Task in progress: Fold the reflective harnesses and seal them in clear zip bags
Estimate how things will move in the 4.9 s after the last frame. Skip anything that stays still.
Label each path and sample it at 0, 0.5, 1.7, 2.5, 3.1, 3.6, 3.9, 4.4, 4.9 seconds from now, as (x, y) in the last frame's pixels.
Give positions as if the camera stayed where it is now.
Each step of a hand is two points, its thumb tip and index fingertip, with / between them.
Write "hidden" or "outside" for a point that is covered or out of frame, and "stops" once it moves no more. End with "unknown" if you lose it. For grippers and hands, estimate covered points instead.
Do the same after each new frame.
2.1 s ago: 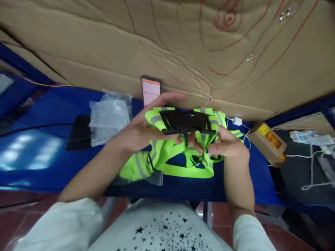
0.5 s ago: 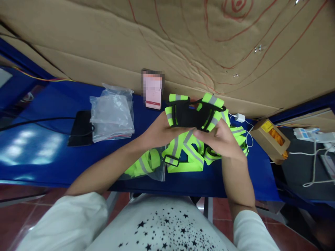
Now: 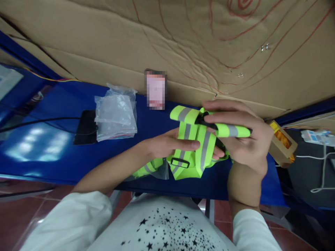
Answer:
neon reflective harness: (198, 136) (192, 129) (192, 131) (192, 129) (190, 125) (195, 124) (196, 127) (200, 131) (193, 126)
left hand: (200, 147)/(214, 149) (199, 132)/(205, 123) (197, 140)/(200, 111) (192, 138)/(199, 115) (194, 130)/(190, 100) (205, 147)/(205, 130) (205, 145)/(205, 135) (191, 137)/(205, 114) (193, 130)/(189, 93)

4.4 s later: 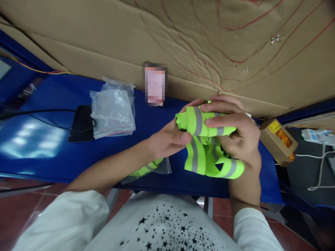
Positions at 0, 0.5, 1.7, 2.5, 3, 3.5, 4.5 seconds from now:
neon reflective harness: (204, 131) (196, 124) (194, 120) (193, 122) (195, 131) (205, 141) (194, 169)
clear zip bag: (113, 110) (113, 110) (113, 110) (113, 110) (113, 110) (112, 111) (179, 135)
left hand: (196, 138)/(209, 112) (196, 130)/(192, 89) (188, 130)/(215, 112) (203, 143)/(207, 101) (202, 147)/(196, 116) (123, 132)/(123, 125) (189, 149)/(182, 152)
right hand: (215, 131)/(205, 126) (215, 138)/(205, 124) (201, 115)/(196, 116) (200, 125)/(191, 103) (187, 140)/(192, 114) (207, 141)/(207, 136) (193, 171)/(188, 158)

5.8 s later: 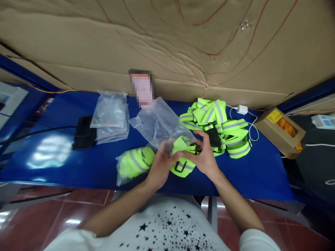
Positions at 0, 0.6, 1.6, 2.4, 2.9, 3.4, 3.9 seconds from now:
neon reflective harness: (183, 155) (183, 152) (180, 156) (181, 156) (180, 147) (178, 148) (178, 146)
clear zip bag: (160, 125) (153, 130) (150, 135) (156, 141) (156, 129) (156, 137) (160, 135)
left hand: (182, 152)/(177, 142) (186, 149)/(178, 137) (180, 152)/(174, 138) (193, 159)/(187, 146) (185, 144)/(184, 137) (186, 149)/(188, 147) (180, 144)/(186, 143)
right hand: (181, 154)/(193, 134) (196, 144)/(198, 137) (185, 152)/(191, 146) (203, 139)/(204, 140) (188, 149)/(190, 137) (191, 146)/(182, 141) (182, 153)/(182, 140)

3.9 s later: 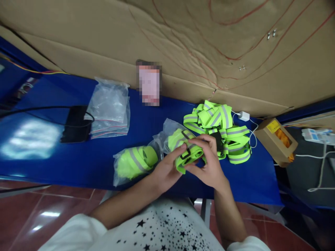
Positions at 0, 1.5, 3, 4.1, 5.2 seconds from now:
neon reflective harness: (185, 149) (187, 163) (180, 130) (182, 136) (181, 130)
clear zip bag: (175, 139) (184, 160) (181, 128) (184, 134) (182, 128)
left hand: (188, 147)/(193, 146) (193, 180)/(196, 146) (181, 116)/(188, 117) (184, 132)/(193, 124) (177, 113)/(184, 114)
right hand: (189, 156)/(191, 143) (201, 155)/(201, 149) (200, 124)/(200, 123) (203, 125)/(199, 128) (204, 121)/(205, 121)

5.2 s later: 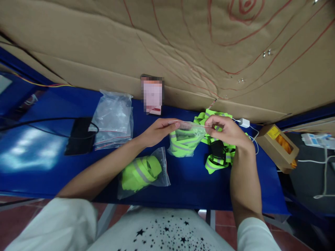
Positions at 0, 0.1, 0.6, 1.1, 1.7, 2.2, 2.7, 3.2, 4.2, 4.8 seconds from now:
neon reflective harness: (184, 141) (185, 141) (185, 142) (187, 145) (188, 148) (189, 149) (189, 153) (187, 155) (187, 122) (204, 123)
clear zip bag: (185, 138) (186, 138) (186, 139) (187, 143) (188, 146) (189, 147) (189, 151) (188, 152) (189, 120) (205, 122)
bagged rolled neon harness: (142, 174) (142, 174) (142, 174) (142, 174) (142, 174) (142, 174) (142, 174) (142, 174) (160, 150) (194, 118)
left hand: (181, 125)/(187, 124) (181, 125)/(187, 124) (183, 127)/(190, 126) (186, 132)/(193, 130) (187, 135)/(195, 130) (186, 132)/(188, 133) (186, 135)/(188, 137) (184, 140)/(186, 140) (165, 163)/(157, 140) (198, 128)/(194, 110)
right hand: (206, 131)/(208, 131) (207, 131)/(208, 131) (205, 131)/(206, 130) (204, 135)/(204, 135) (203, 137)/(203, 137) (200, 138)/(201, 137) (188, 139)/(194, 141) (185, 142)/(188, 143) (203, 109)/(200, 105) (211, 136)/(216, 119)

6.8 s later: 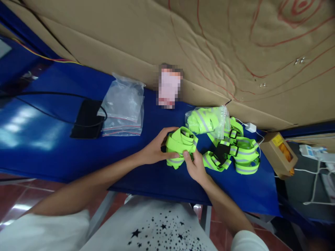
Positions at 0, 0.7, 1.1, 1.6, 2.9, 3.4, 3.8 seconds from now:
neon reflective harness: (181, 146) (179, 141) (185, 133) (176, 127) (163, 160) (166, 162) (169, 159)
left hand: (179, 157)/(179, 131) (176, 145)/(180, 129) (181, 157)/(179, 133) (162, 133)/(168, 131) (176, 146)/(174, 136) (171, 137)/(173, 144) (177, 162)/(181, 138)
right hand: (184, 152)/(180, 146) (185, 151)/(181, 143) (191, 152)/(187, 141) (191, 149)/(197, 135) (193, 150)/(188, 134) (181, 157)/(182, 144) (198, 143)/(183, 137)

